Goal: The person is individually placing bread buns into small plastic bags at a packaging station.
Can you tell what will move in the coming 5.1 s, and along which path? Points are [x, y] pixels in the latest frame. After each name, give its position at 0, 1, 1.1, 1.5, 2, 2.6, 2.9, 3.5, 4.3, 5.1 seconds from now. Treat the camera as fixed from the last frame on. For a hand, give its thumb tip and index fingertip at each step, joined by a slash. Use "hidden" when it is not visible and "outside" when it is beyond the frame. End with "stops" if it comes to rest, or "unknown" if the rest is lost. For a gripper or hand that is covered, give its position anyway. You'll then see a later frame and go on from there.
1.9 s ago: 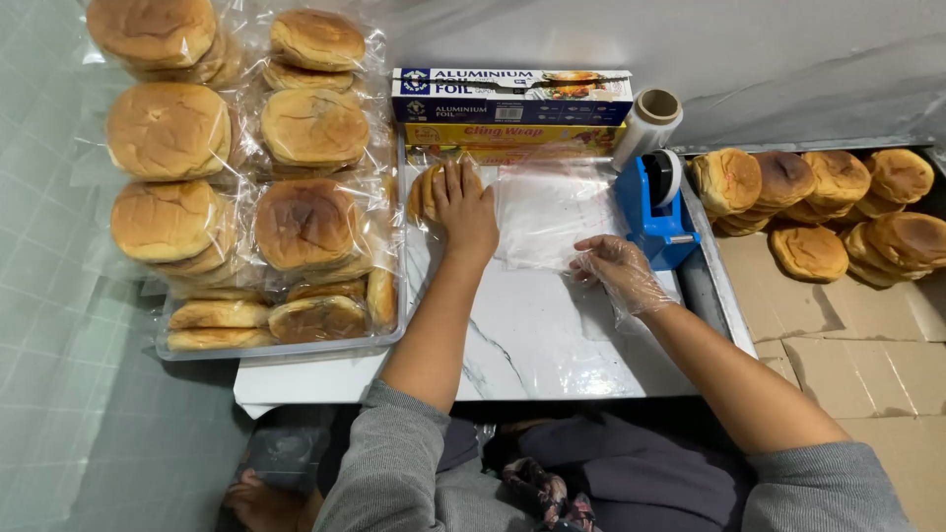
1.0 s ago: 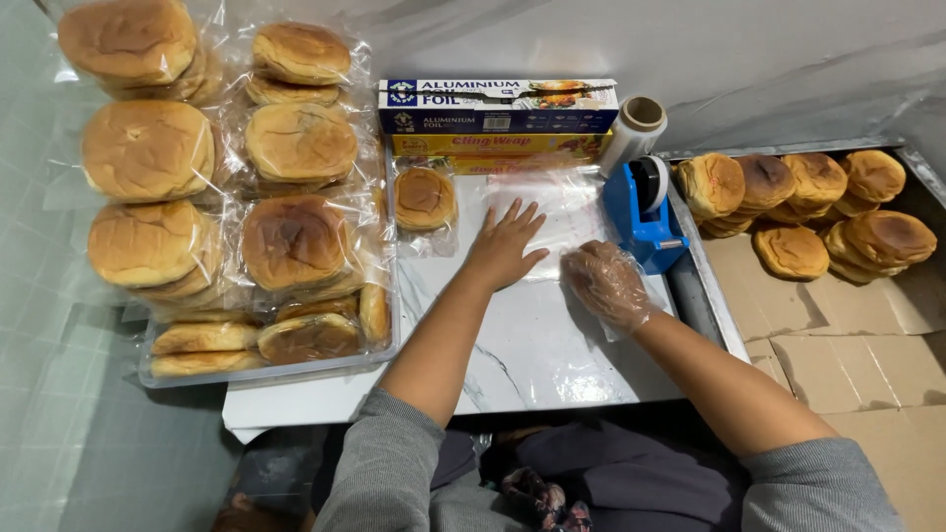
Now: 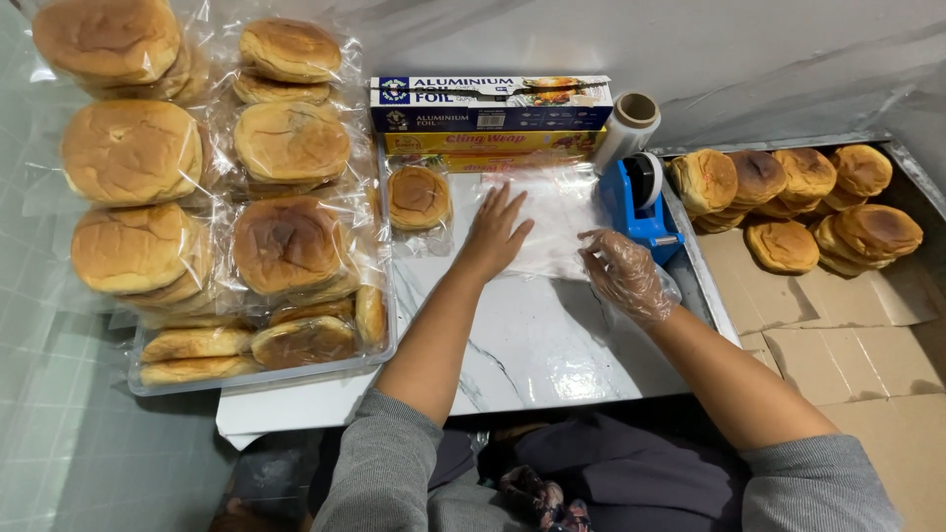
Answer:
clear plastic bag: [548, 223] [557, 222] [558, 225] [559, 226] [558, 225] [559, 226] [563, 232] [573, 241] [588, 252] [595, 247]
left hand: [533, 221]/[527, 194] [546, 227]/[540, 198] [551, 236]/[547, 213] [548, 227]/[533, 230] [543, 229]/[527, 224] [539, 222]/[536, 212] [547, 233]/[549, 219] [533, 210]/[550, 207] [551, 214]/[574, 220] [546, 204]/[592, 207]
right hand: [582, 248]/[586, 249] [599, 232]/[622, 211] [591, 231]/[611, 229] [595, 235]/[593, 228] [601, 226]/[589, 234] [614, 230]/[595, 216] [618, 225]/[582, 225] [636, 226]/[578, 223] [595, 277]/[556, 213] [560, 266]/[548, 243]

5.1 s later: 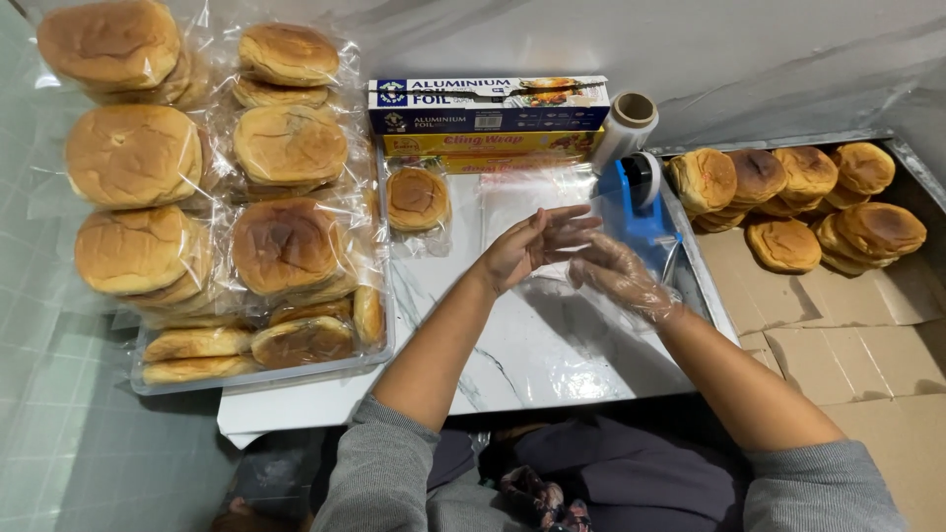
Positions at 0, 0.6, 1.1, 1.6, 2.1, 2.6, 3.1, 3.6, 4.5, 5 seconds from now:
clear plastic bag: [594, 245] [590, 248] [593, 229] [591, 237] [592, 238] [592, 238] [563, 215] [549, 203] [582, 223] [591, 266]
left hand: [545, 203]/[591, 206] [524, 203]/[595, 212] [577, 253]/[583, 194] [528, 200]/[576, 197] [536, 205]/[580, 203] [564, 223]/[575, 201] [514, 186]/[544, 177] [494, 181]/[518, 170] [556, 220]/[527, 198] [559, 217]/[566, 217]
right hand: [559, 265]/[547, 242] [554, 274]/[538, 246] [570, 257]/[569, 209] [569, 266]/[564, 213] [569, 258]/[572, 200] [577, 262]/[574, 201] [572, 270]/[548, 253] [591, 267]/[551, 237] [611, 228]/[618, 177] [569, 268]/[563, 207]

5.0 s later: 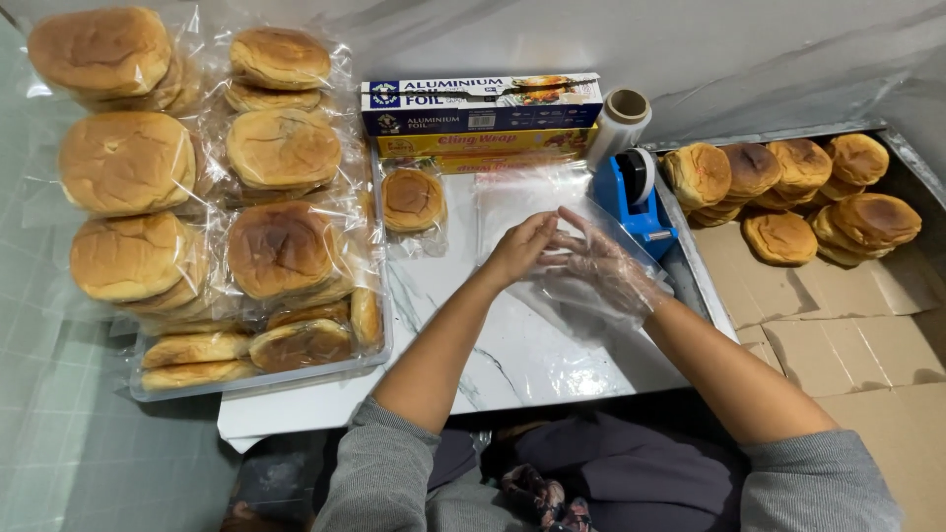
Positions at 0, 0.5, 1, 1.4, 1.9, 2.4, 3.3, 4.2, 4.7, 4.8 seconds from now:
clear plastic bag: [585, 263] [555, 221] [545, 201] [544, 190] [543, 189] [543, 188] [543, 189] [545, 189] [546, 211] [548, 214]
round golden bread bun: [779, 238] [779, 238] [779, 238] [782, 230] [819, 234] [786, 233] [767, 242] [715, 159] [628, 206] [623, 212]
left hand: [553, 215]/[560, 215] [516, 196]/[539, 190] [487, 186]/[509, 179] [481, 185]/[505, 179] [480, 182]/[506, 177] [479, 181]/[506, 175] [480, 184]/[506, 179] [480, 184]/[506, 178] [486, 184]/[510, 185] [489, 187]/[512, 188]
right hand: [564, 266]/[557, 205] [649, 211]/[657, 179] [826, 255]/[797, 260] [783, 230]/[783, 225] [818, 239]/[844, 223] [775, 235]/[811, 217] [753, 248]/[780, 254] [717, 146]/[734, 127] [629, 190]/[640, 171] [624, 195]/[633, 175]

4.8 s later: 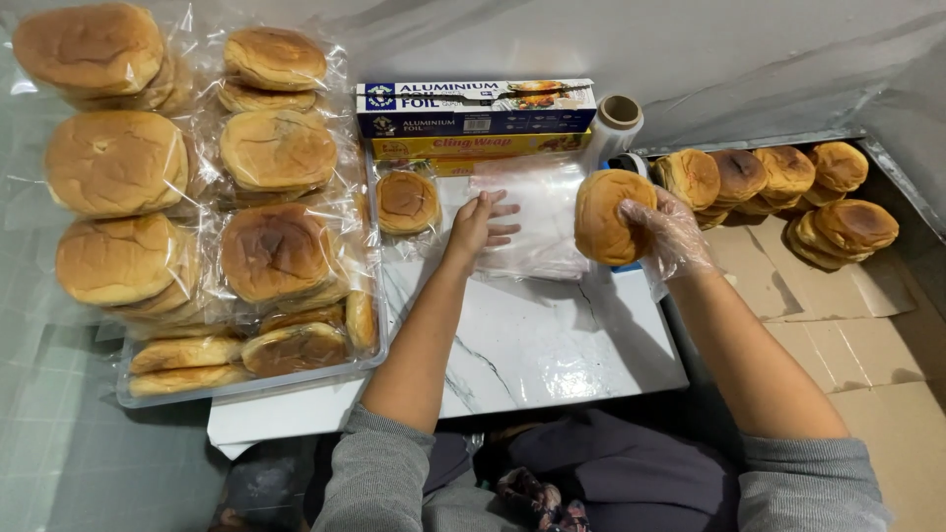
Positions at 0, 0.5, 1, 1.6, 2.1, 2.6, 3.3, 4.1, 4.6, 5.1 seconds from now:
clear plastic bag: [540, 217] [562, 225] [572, 244] [564, 241] [558, 230] [537, 196] [569, 218] [546, 243] [559, 231] [552, 219]
round golden bread bun: [615, 217] [593, 231] [577, 243] [548, 238] [542, 228] [517, 200] [566, 230] [543, 256] [558, 234] [549, 215]
left hand: [481, 190]/[504, 192] [543, 221]/[539, 200] [555, 247]/[545, 209] [555, 249]/[547, 213] [542, 235]/[533, 212] [516, 200]/[507, 189] [520, 193]/[523, 183] [534, 201]/[536, 209] [528, 192]/[532, 210] [511, 193]/[525, 202]
right hand: [614, 200]/[623, 180] [589, 218]/[595, 201] [573, 235]/[582, 223] [571, 241]/[579, 219] [594, 219]/[595, 199] [628, 220]/[634, 194] [588, 216]/[595, 203] [585, 221]/[589, 216] [610, 210]/[605, 205] [603, 210]/[593, 212]

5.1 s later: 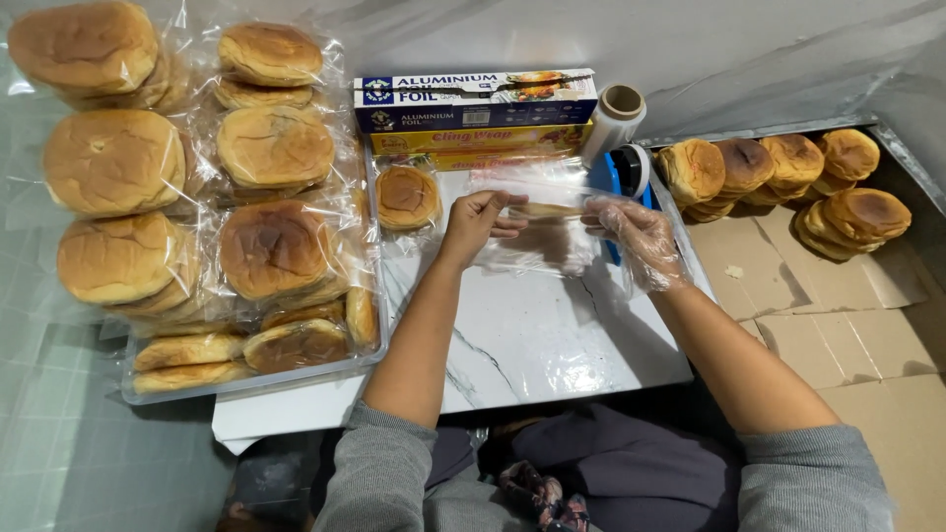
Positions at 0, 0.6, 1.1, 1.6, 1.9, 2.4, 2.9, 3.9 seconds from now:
clear plastic bag: [550, 216] [551, 231] [544, 238] [545, 235] [548, 231] [569, 210] [543, 227] [507, 185]
round golden bread bun: [547, 211] [550, 228] [543, 238] [547, 235] [550, 229] [572, 209] [543, 227] [509, 188]
left hand: [508, 189]/[523, 198] [525, 194]/[521, 218] [507, 220]/[503, 234] [501, 233]/[494, 212] [514, 225]/[506, 207] [549, 216]/[508, 174] [548, 214]/[538, 210] [506, 184]/[450, 162]
right hand: [601, 206]/[591, 207] [608, 208]/[621, 183] [599, 239]/[598, 204] [585, 231]/[590, 241] [562, 257]/[554, 231] [580, 226]/[579, 217] [549, 243]/[548, 235] [559, 246]/[557, 237]

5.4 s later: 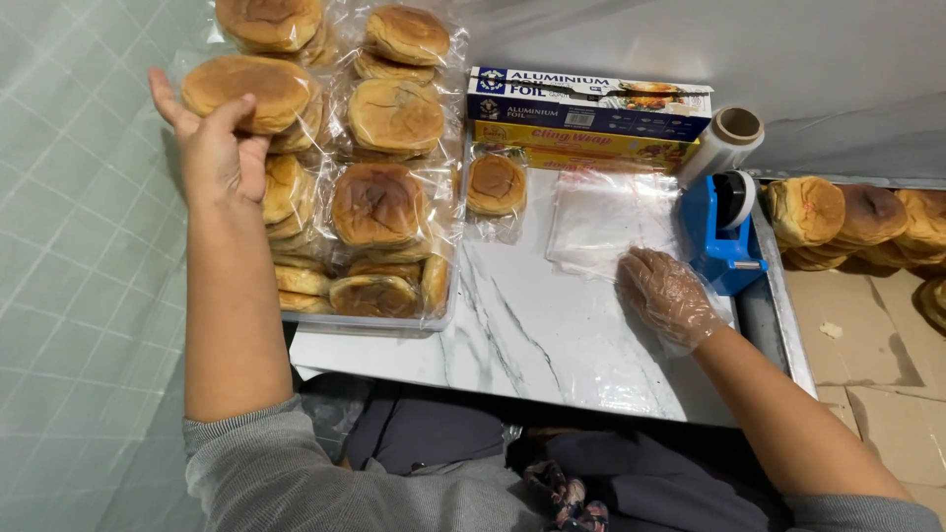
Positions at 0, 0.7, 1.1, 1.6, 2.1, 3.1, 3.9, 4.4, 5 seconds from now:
clear plastic bag: [609, 225] [609, 225] [609, 225] [609, 225] [609, 225] [630, 219] [633, 218] [637, 228] [640, 229]
left hand: [250, 102]/[154, 70] [297, 116]/[277, 72] [254, 93]/[268, 53] [303, 195]/[282, 124] [618, 242]/[631, 225] [618, 224]/[640, 202] [632, 234]/[629, 212] [627, 230]/[615, 233] [625, 233]/[623, 216]
right hand: [626, 289]/[625, 255] [628, 288]/[627, 258] [628, 288]/[627, 257] [628, 285]/[630, 259] [630, 292]/[629, 265] [684, 239]/[649, 242] [680, 243]/[699, 212] [684, 250]/[671, 237] [732, 223]/[664, 226]

